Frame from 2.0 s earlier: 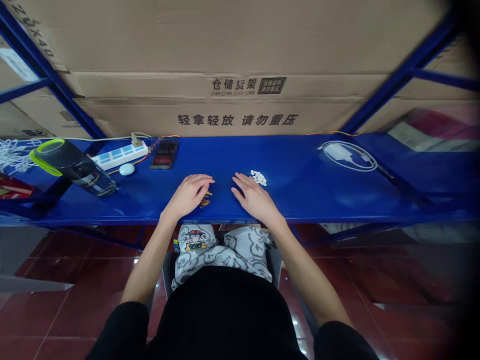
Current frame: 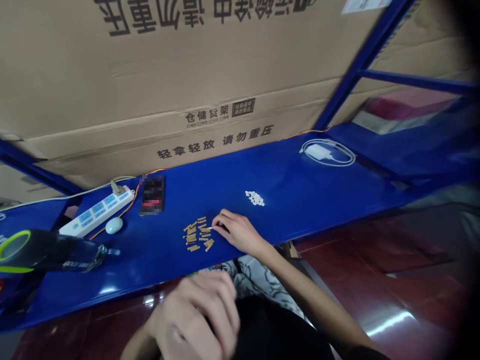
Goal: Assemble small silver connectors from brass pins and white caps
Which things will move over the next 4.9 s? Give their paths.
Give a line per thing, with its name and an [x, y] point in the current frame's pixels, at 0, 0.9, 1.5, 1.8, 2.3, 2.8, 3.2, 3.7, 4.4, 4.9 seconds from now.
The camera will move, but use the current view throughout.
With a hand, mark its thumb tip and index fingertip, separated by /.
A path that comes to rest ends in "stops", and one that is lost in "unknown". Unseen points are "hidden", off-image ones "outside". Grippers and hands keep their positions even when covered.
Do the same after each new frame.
brass pin: [211, 228] [215, 230] [234, 228] [216, 224] [222, 225] stops
small white cap: hidden hidden hidden hidden hidden hidden [231, 221] [227, 228] [228, 231] [226, 225]
left hand: [213, 334]/[208, 341] [210, 233]/[210, 231] [230, 234]/[231, 230] [216, 229]/[215, 229] [219, 229]/[218, 228] [222, 229]/[222, 226] [221, 229]/[222, 226] [222, 230]/[222, 228] [225, 231]/[224, 232] [222, 229]/[222, 227]
right hand: [214, 226]/[215, 229] [224, 226]/[220, 231] [241, 226]/[236, 230] [255, 210]/[249, 207] [256, 207]/[253, 206] [242, 216]/[239, 216] [232, 219]/[228, 217] [228, 231]/[228, 228] [230, 234]/[228, 234] [230, 226]/[226, 225]

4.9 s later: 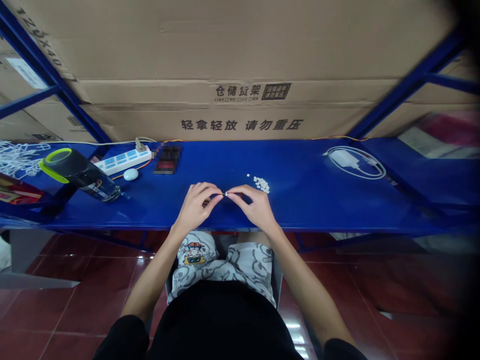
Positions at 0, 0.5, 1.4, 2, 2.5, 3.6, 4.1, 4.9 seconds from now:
left hand: [222, 196]/[222, 196] [222, 198]/[223, 198] [218, 197]/[222, 193] [219, 198]/[222, 192] [219, 197]/[222, 192] [219, 197]/[222, 192] [205, 185]/[211, 182] [200, 188]/[202, 187]
right hand: [230, 195]/[226, 194] [228, 197]/[224, 199] [229, 196]/[227, 198] [243, 193]/[233, 186] [241, 192]/[233, 185] [247, 187]/[241, 179] [243, 188]/[242, 185] [242, 189]/[239, 192]

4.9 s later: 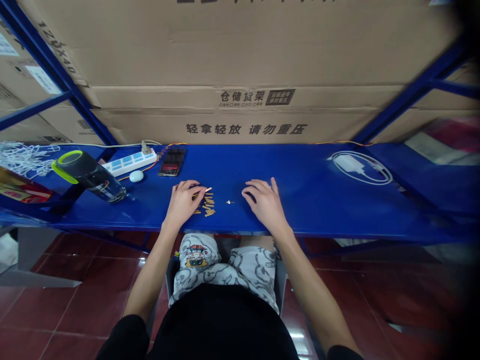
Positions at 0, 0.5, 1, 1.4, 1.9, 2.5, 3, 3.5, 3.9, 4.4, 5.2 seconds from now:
brass pin: [208, 189] [204, 186] [192, 185] [193, 186] [221, 193] [228, 198] stops
left hand: [204, 190]/[206, 190] [202, 189]/[205, 188] [190, 186]/[192, 186] [190, 187]/[192, 182] [218, 192]/[214, 184] [231, 202]/[229, 196] [226, 196]/[226, 195] [227, 198]/[228, 198] [227, 198]/[228, 199] [230, 201]/[228, 203] [227, 198]/[227, 198]
right hand: [246, 192]/[242, 195] [246, 192]/[242, 195] [246, 193]/[242, 196] [246, 192]/[243, 195] [234, 199]/[229, 191] [235, 198]/[230, 197] [237, 197]/[233, 192] [234, 198]/[233, 195] stops

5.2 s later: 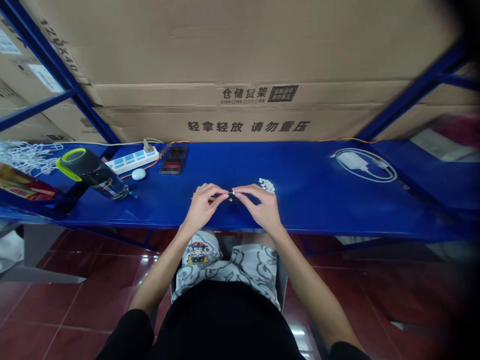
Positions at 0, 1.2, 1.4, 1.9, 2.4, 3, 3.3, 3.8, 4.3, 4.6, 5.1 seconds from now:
right hand: [237, 194]/[233, 193] [238, 192]/[234, 194] [239, 193]/[234, 196] [239, 194]/[234, 196] [244, 195]/[235, 184] [244, 195]/[236, 184] [244, 195]/[236, 184] [244, 195]/[236, 184] [244, 195]/[236, 184] [244, 195]/[236, 184] [250, 189]/[249, 177]

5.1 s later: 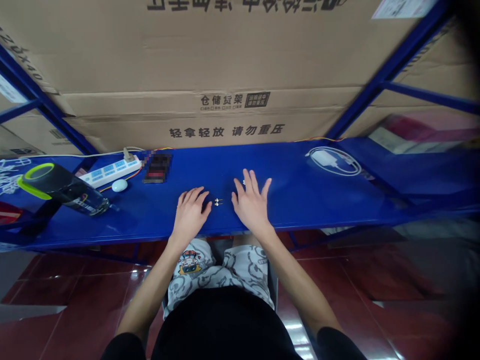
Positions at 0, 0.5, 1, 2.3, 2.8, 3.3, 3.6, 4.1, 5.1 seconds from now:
brass pin: hidden hidden [198, 196] [215, 197] stops
left hand: [210, 201]/[211, 193] [187, 192]/[191, 191] [195, 196]/[198, 196] [212, 199]/[213, 193] [213, 202]/[215, 195] [212, 201]/[213, 196] stops
right hand: [236, 193]/[235, 181] [236, 191]/[239, 182] [235, 192]/[236, 181] [224, 196]/[222, 195] [223, 199]/[219, 195] [220, 201]/[219, 196] stops

